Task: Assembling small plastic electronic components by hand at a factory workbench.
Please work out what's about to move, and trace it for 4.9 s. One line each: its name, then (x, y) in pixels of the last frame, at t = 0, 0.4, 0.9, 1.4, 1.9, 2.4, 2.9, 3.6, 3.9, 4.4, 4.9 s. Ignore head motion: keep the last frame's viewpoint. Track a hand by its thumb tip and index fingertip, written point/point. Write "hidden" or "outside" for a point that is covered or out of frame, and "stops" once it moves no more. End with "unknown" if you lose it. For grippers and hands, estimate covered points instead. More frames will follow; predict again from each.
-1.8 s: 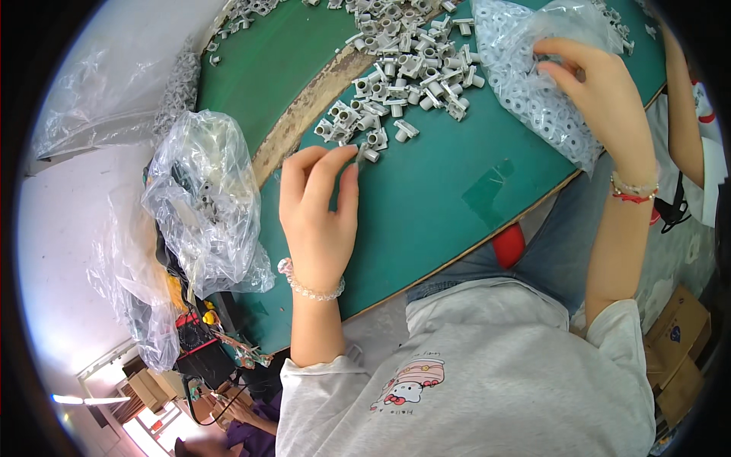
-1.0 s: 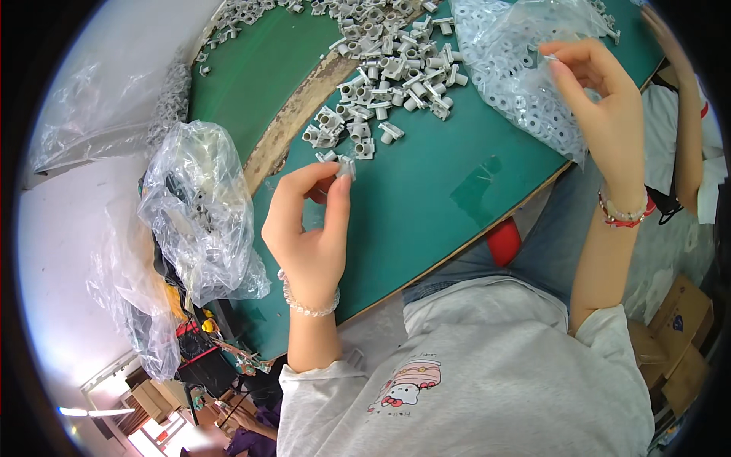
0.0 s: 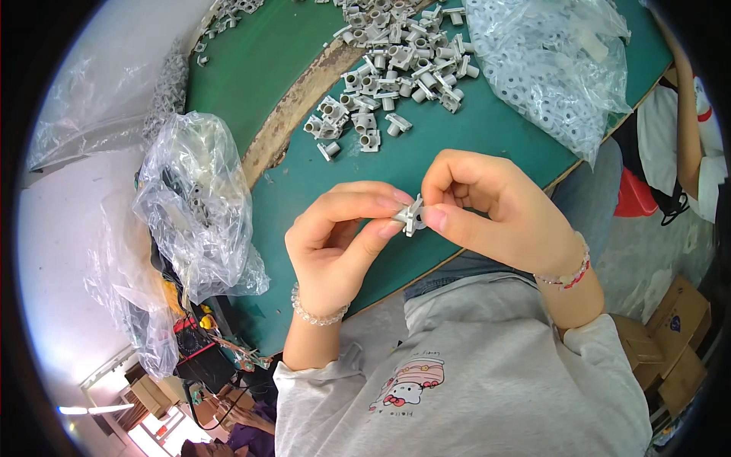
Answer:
clear bag of white washers: (548, 66) (548, 66) (548, 66) (548, 66) (548, 66) (548, 66) (548, 66) (526, 52) (547, 50) stops
grey plastic housing: (409, 215) (405, 209) (408, 218) (417, 216) (414, 205) (417, 217) (180, 212) hidden hidden hidden hidden
grey plastic housing: (397, 123) (397, 123) (397, 123) (397, 123) (397, 123) (397, 123) (397, 123) (404, 118) (399, 119) (316, 126) (323, 130)
small white washer: hidden hidden hidden hidden hidden hidden hidden hidden (593, 51) (335, 131) (342, 134)
left hand: (395, 228)/(385, 206) (394, 227)/(383, 205) (395, 232)/(383, 212) (403, 230)/(395, 210) (399, 211)/(400, 196) (398, 218)/(403, 203) (175, 220)/(172, 212) (389, 154)/(388, 121) (390, 143)/(386, 113) (338, 150)/(332, 127) (343, 161)/(333, 137)
right hand: (429, 222)/(434, 218) (426, 215)/(435, 211) (426, 221)/(440, 225) (434, 221)/(443, 211) (420, 206)/(428, 203) (428, 215)/(434, 223) (542, 134)/(541, 132) (539, 62)/(539, 55) (586, 64)/(589, 54) (345, 122)/(345, 120) (348, 135)/(346, 113)

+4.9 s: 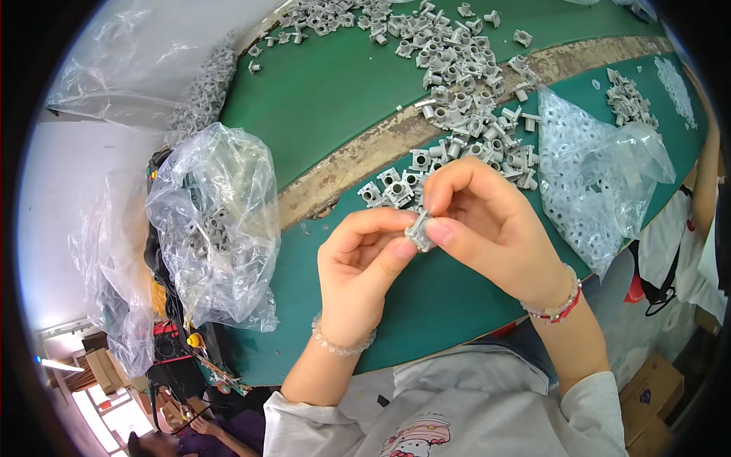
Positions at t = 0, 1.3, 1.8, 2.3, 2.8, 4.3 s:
clear bag of white washers: (596, 177) (596, 177) (596, 177) (596, 177) (596, 177) (609, 184)
grey plastic housing: (419, 230) (434, 247) (433, 243) (387, 229) hidden hidden
small white washer: (425, 230) (429, 244) (431, 240) (377, 228) hidden hidden
left hand: (409, 248)/(404, 221) (408, 253)/(417, 226) (413, 246)/(417, 221) (350, 244)/(344, 220) (311, 226)/(291, 204) (413, 244)/(421, 229)
right hand: (432, 234)/(431, 208) (450, 241)/(429, 233) (449, 240)/(431, 229) (477, 238)/(463, 222) (611, 196)/(611, 183) (634, 196)/(638, 188)

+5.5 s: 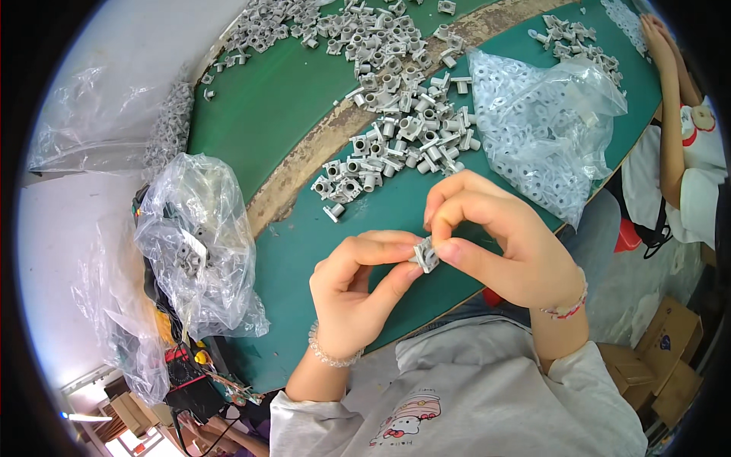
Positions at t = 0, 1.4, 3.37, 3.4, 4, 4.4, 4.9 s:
clear bag of white washers: (543, 128) (543, 128) (557, 112) (557, 111) (542, 124) (546, 129) (550, 125)
grey plastic housing: (425, 255) (409, 260) hidden hidden hidden hidden hidden
small white washer: (429, 254) (408, 260) hidden hidden hidden hidden hidden
left hand: (417, 270)/(403, 255) (398, 275)/(389, 256) (478, 53)/(487, 45) (477, 52)/(486, 45) (450, 38)/(455, 35) (469, 41)/(460, 35) (458, 161)/(460, 137)
right hand: (445, 254)/(442, 243) (442, 290)/(422, 271) (538, 180)/(552, 175) (537, 180)/(550, 174) (546, 219)/(560, 214) (559, 226)/(571, 224) (617, 215)/(632, 208)

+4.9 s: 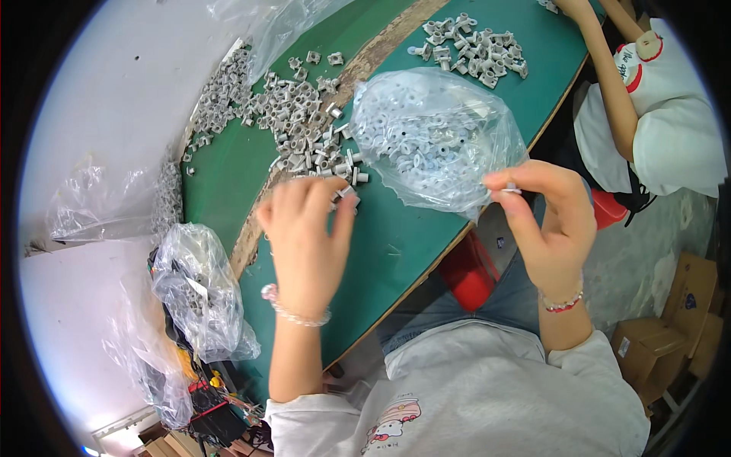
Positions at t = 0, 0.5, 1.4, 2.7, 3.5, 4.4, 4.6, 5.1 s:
grey plastic housing: (347, 194) (347, 237) (385, 274) (391, 281) (396, 282) (407, 319) (404, 326) (286, 291)
small white washer: (509, 190) (393, 278) (383, 273) (388, 279) (397, 282) (408, 319) (405, 326) hidden
left hand: (347, 196)/(339, 178) (349, 247)/(343, 230) (395, 288)/(395, 274) (403, 288)/(402, 271) (401, 293)/(400, 275) (403, 334)/(414, 322) (403, 340)/(412, 327) (279, 300)/(276, 284)
right hand: (498, 200)/(504, 189) (405, 278)/(399, 268) (389, 274)/(388, 262) (393, 280)/(387, 271) (395, 269)/(387, 258) (409, 321)/(388, 320) (407, 325)/(382, 324) (446, 154)/(443, 144)

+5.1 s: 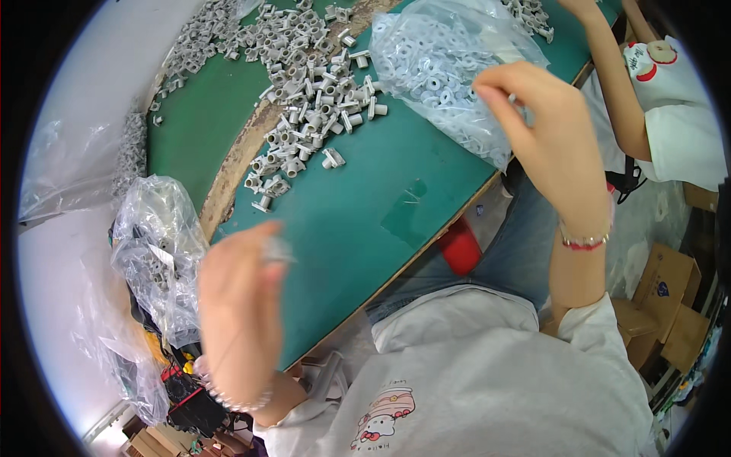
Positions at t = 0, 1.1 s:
clear bag of white washers: (448, 71) (443, 107)
left hand: (270, 262)/(264, 242) (331, 179)/(336, 160)
right hand: (493, 91)/(488, 81) (478, 76)/(483, 75)

